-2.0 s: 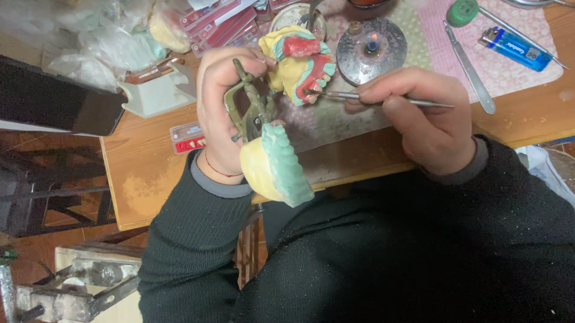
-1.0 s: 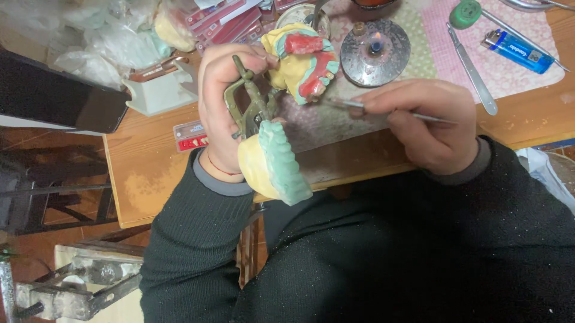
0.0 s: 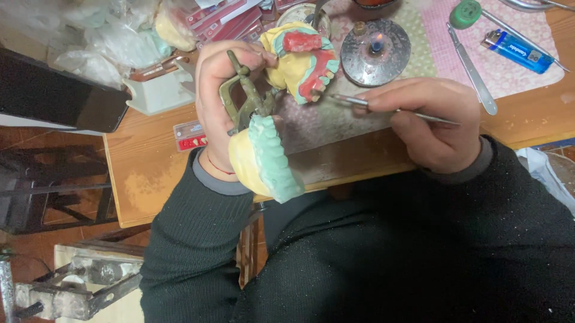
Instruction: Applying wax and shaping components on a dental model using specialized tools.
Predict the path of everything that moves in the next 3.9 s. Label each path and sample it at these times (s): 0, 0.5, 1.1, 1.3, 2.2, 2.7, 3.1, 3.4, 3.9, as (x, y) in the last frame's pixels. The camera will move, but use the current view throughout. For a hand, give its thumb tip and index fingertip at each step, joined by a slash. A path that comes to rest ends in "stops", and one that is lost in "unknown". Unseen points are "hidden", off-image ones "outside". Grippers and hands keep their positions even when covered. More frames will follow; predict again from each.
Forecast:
metal articulator with yellow and green dental casts: (269, 105) (276, 107) (284, 114) (287, 119) (290, 127) (288, 126) (287, 113) (284, 111) (280, 113)
thin metal wax spatula: (391, 109) (464, 4) (471, 17) (407, 80) (374, 110) (377, 109) outside (477, 2) (384, 89)
left hand: (291, 114)/(253, 66) (295, 109)/(257, 64) (304, 123)/(270, 71) (304, 127)/(276, 80) (306, 135)/(282, 92) (304, 133)/(279, 90) (305, 126)/(272, 78) (303, 121)/(266, 71) (300, 122)/(262, 72)
right hand: (397, 105)/(380, 101) outside/(454, 8) (496, 10)/(463, 12) (419, 73)/(402, 81) (378, 115)/(360, 106) (387, 117)/(369, 110) outside/(473, 9) outside/(468, 12) (399, 88)/(376, 89)

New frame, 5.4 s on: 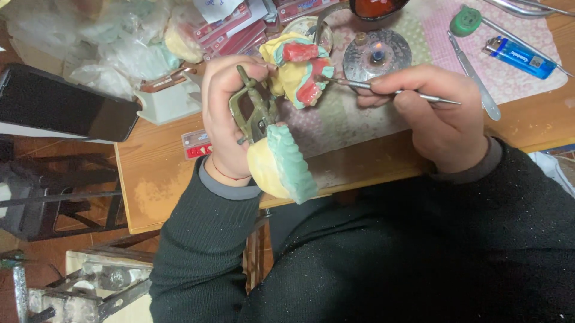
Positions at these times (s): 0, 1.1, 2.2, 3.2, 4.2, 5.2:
metal articulator with yellow and green dental casts: (272, 112) (270, 105) (265, 112) (258, 108) stops
thin metal wax spatula: (392, 91) (482, 3) (384, 99) (380, 119) (391, 108) (403, 102)
left hand: (295, 118)/(258, 73) (277, 94)/(251, 65) (283, 105)/(253, 65) (271, 96)/(249, 62) stops
right hand: (397, 95)/(380, 94) (498, 2)/(469, 9) (395, 97)/(380, 99) (385, 120)/(369, 112) (404, 106)/(383, 100) (427, 89)/(404, 90)

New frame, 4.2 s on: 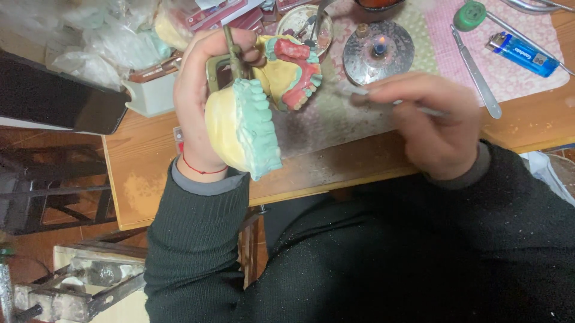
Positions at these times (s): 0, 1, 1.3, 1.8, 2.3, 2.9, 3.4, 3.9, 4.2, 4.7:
metal articulator with yellow and green dental casts: (254, 97) (256, 99) (256, 99) (252, 100) (251, 98) (250, 99) (248, 96) (237, 88) (225, 76) (209, 78)
thin metal wax spatula: (391, 100) (404, 94) (381, 111) (382, 110) (381, 109) (381, 110) (434, 65) (492, 26) (473, 41) (456, 82)
left hand: (264, 79)/(244, 48) (266, 83)/(247, 51) (271, 90)/(248, 51) (260, 81)/(244, 52) (255, 77)/(244, 51) (255, 74)/(243, 47) (251, 70)/(244, 49) (226, 57)/(224, 38) (204, 54)/(212, 33) (181, 52)/(194, 26)
right hand: (405, 98)/(384, 92) (428, 80)/(405, 82) (387, 115)/(374, 107) (386, 111)/(374, 105) (383, 114)/(367, 105) (384, 112)/(369, 103) (438, 70)/(418, 67) (503, 19)/(488, 24) (468, 76)/(472, 47) (457, 89)/(450, 82)

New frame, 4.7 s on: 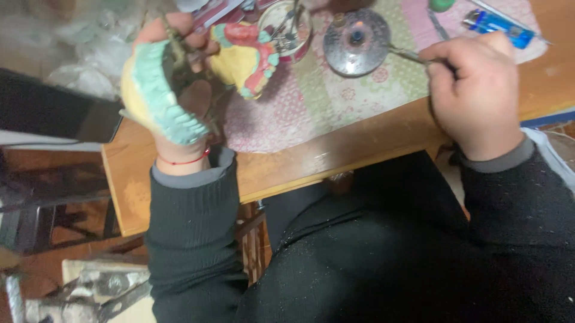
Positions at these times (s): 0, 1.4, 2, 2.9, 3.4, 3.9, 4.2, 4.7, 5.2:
metal articulator with yellow and green dental casts: (193, 72) (228, 76) (235, 73) (211, 66) (212, 83) (235, 118) (230, 135) (254, 119) (277, 109)
thin metal wax spatula: (445, 65) (374, 98) (416, 77) outside (450, 49) (449, 57) (432, 58) stops
left hand: (163, 46)/(175, 20) (236, 69)/(210, 45) (246, 75)/(211, 41) (208, 47)/(195, 19) (211, 60)/(203, 37) (254, 107)/(236, 66) (259, 134)/(246, 86) (234, 89)/(222, 73) (248, 93)/(253, 82)
right hand: (446, 72)/(438, 65) (348, 101)/(347, 102) (400, 77)/(392, 73) (489, 21)/(472, 8) (435, 63)/(428, 58) (427, 78)/(423, 53) (329, 130)/(333, 66) (305, 178)/(291, 114) (292, 155)/(279, 86)

